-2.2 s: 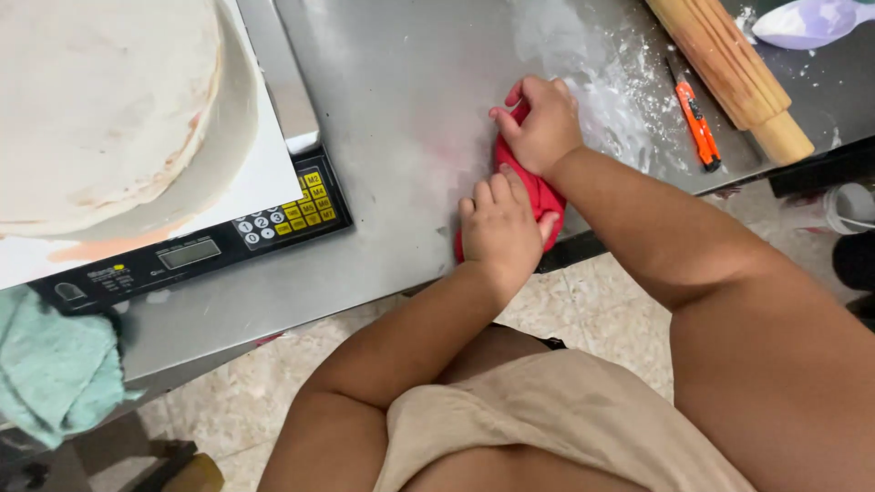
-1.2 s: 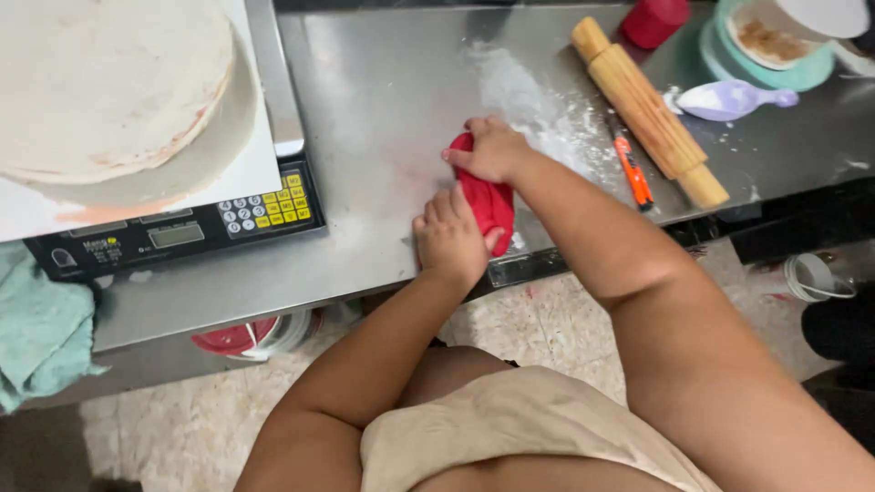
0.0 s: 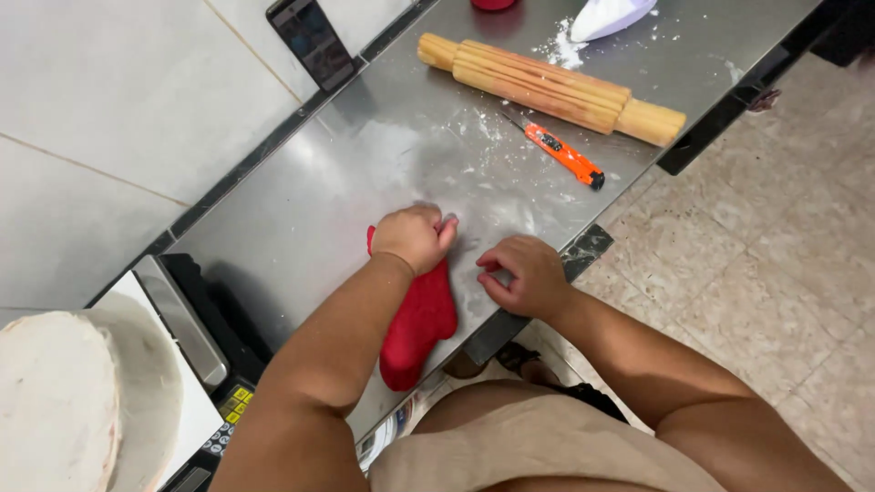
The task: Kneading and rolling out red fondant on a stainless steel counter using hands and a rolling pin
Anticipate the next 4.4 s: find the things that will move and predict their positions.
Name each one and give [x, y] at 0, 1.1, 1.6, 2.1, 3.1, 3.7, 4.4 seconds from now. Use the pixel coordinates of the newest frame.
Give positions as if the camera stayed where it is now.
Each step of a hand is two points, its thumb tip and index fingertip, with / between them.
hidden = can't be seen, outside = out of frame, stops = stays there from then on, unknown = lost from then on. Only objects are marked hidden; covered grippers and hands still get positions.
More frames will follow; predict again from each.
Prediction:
red fondant: [417, 312] [434, 319] [433, 295] [410, 227] [441, 293] [426, 231] [429, 261]
left hand: [454, 220]/[430, 231] [446, 242]/[420, 215] [454, 245]/[424, 227] [405, 158]/[392, 171] [466, 331]/[423, 243] [446, 264]/[411, 227] [450, 277]/[412, 238]
right hand: [477, 272]/[483, 264] [423, 275]/[421, 248] [432, 261]/[436, 239] [400, 186]/[410, 184] [455, 327]/[422, 247] [447, 249]/[446, 223] [451, 283]/[420, 234]

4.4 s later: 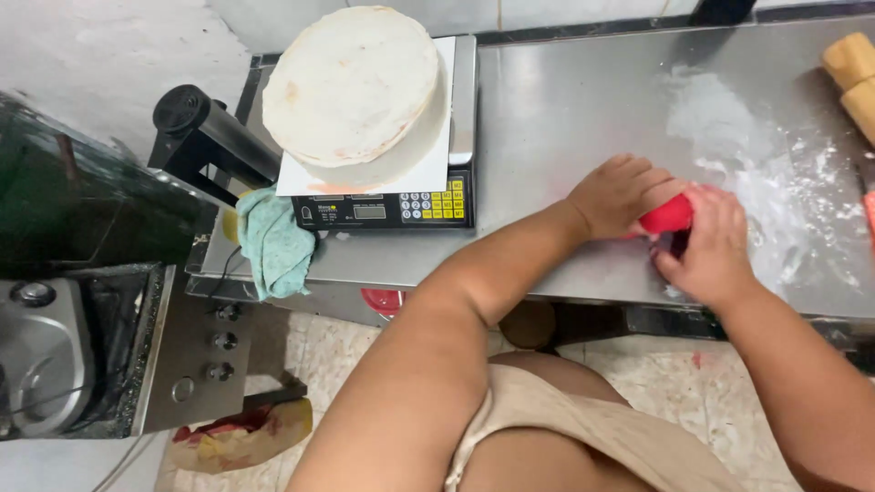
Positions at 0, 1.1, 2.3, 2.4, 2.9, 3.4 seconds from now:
red fondant: [664, 216] [627, 198] [630, 237] [630, 233] [630, 202] [637, 202]
left hand: [664, 244]/[677, 186] [613, 244]/[626, 182] [659, 239]/[639, 170] [656, 277]/[639, 191] [674, 210]/[637, 194] [681, 162]/[648, 177]
right hand: [660, 249]/[685, 188] [618, 227]/[639, 214] [646, 213]/[653, 193] [642, 241]/[656, 200] [646, 201]/[654, 215] [643, 157]/[668, 194]

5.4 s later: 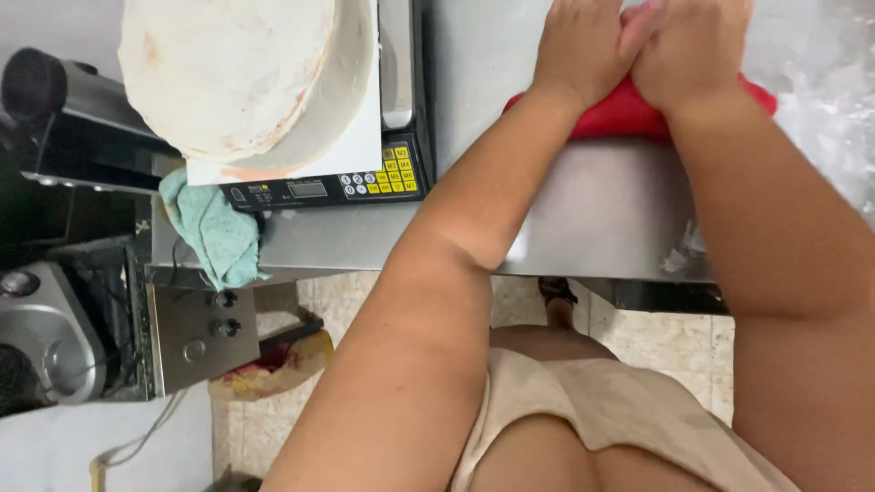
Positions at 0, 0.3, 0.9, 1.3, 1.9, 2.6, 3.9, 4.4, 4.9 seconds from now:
red fondant: hidden [628, 171] [617, 182] [602, 126] [619, 175] [735, 177] [692, 223] [668, 185] [705, 158]

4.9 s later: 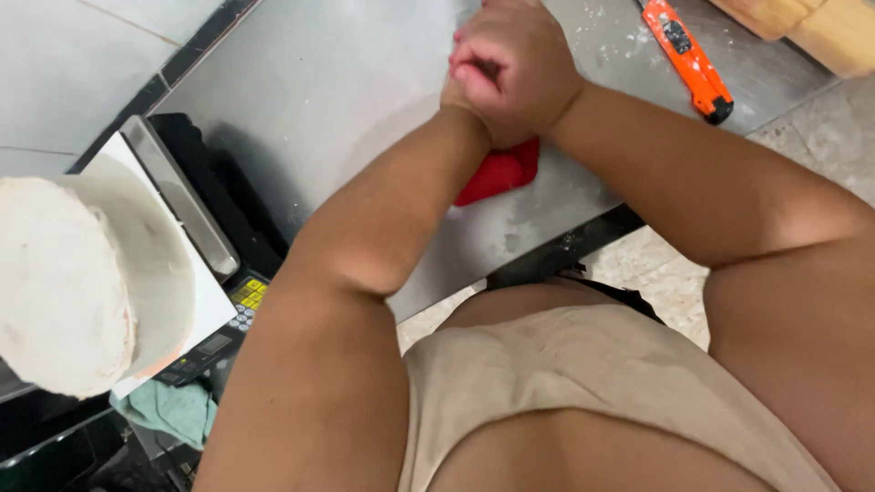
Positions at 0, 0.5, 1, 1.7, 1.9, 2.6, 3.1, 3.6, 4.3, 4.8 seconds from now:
red fondant: [498, 164] [464, 190] [415, 227] [415, 150] [409, 144] [437, 206] [439, 214] [430, 154] [417, 134] [461, 226]
left hand: [519, 90]/[520, 53] [441, 158]/[411, 152] [471, 205]/[417, 159] [396, 79]/[393, 118] [369, 63]/[357, 66] [441, 215]/[405, 182] [453, 215]/[407, 169] [396, 120]/[388, 81] [372, 96]/[295, 71] [493, 295]/[424, 212]
right hand: [461, 74]/[465, 72] [475, 224]/[505, 158] [433, 229]/[413, 187] [405, 115]/[417, 116] [378, 91]/[416, 109] [413, 227]/[408, 183] [417, 247]/[415, 166] [383, 113]/[380, 38] [368, 46]/outside [481, 260]/[463, 162]

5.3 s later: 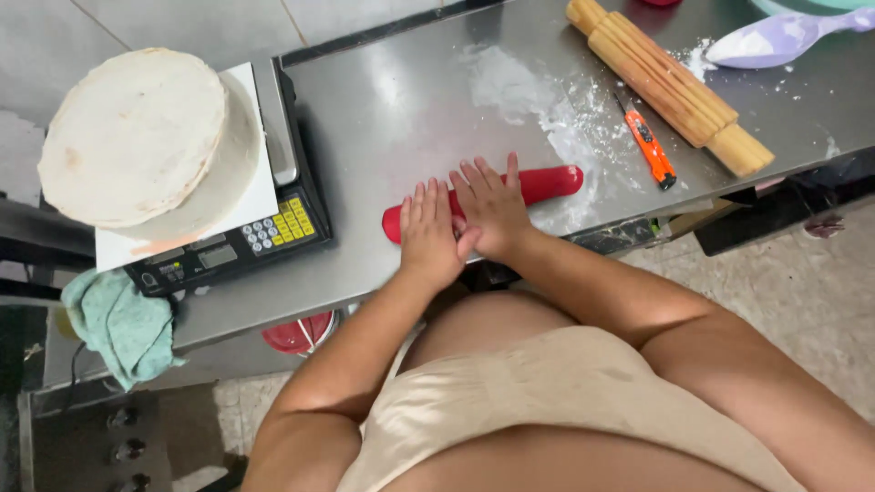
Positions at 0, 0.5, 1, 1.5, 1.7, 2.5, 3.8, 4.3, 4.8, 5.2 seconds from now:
red fondant: [481, 201] [460, 135] [468, 152] [471, 120] [479, 164] [484, 151] [490, 173] [488, 181] [464, 206] [456, 214]
left hand: [474, 227]/[444, 184] [476, 151]/[425, 104] [485, 195]/[442, 147] [431, 101]/[393, 77] [473, 203]/[444, 151] [506, 212]/[466, 140] [502, 235]/[484, 162] [438, 224]/[409, 201] [403, 248]/[368, 217] [255, 325]/[228, 319]
right hand: [453, 217]/[452, 174] [444, 147]/[438, 98] [455, 184]/[452, 140] [447, 76]/[466, 51] [478, 193]/[480, 140] [488, 196]/[494, 133] [517, 229]/[507, 162] [557, 172]/[551, 136] [536, 174]/[526, 143] [535, 200]/[529, 150]

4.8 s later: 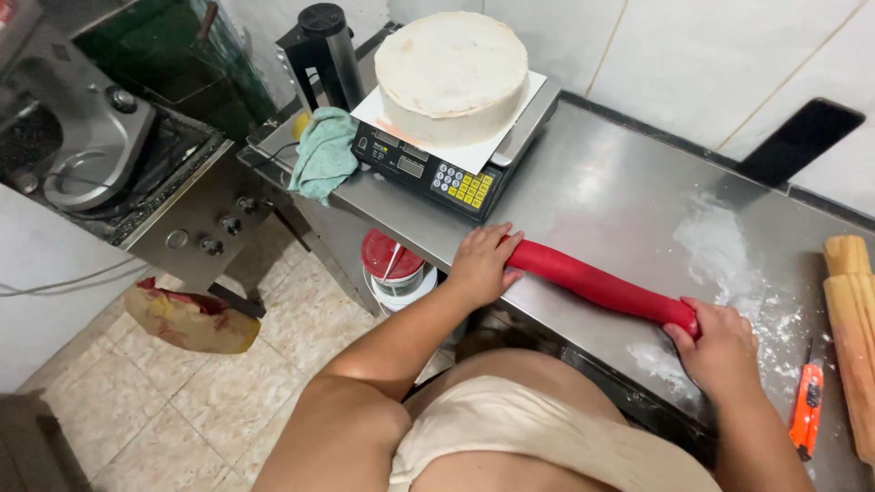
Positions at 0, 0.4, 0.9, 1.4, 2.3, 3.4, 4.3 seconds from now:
red fondant: [599, 287] [590, 285] [545, 238] stops
black digital kitchen scale: [431, 161] [431, 161] [431, 161] [427, 159] [387, 109] [380, 92] [356, 80]
white frosted cake on a board: [451, 75] [451, 75] [451, 75] [454, 74] [415, 29] [405, 35] [372, 44]
black and silver electric mixer: [321, 57] [321, 57] [321, 57] [318, 55] [262, 44] [269, 61] [275, 76]
mint green cloth: [324, 153] [324, 153] [324, 153] [324, 153] [324, 153] [324, 153] [359, 160]
left hand: [518, 275]/[519, 233] [387, 225]/[377, 206] [316, 116]/[268, 85] [325, 88]/[307, 93] [283, 84]/[255, 87] [281, 100]/[256, 99] [281, 114]/[261, 109]
right hand: [671, 324]/[685, 296] [654, 338]/[686, 299] [499, 215]/[537, 185] [484, 207]/[500, 192] [423, 132]/[459, 115] [407, 107]/[459, 93] [352, 175]/[350, 133]

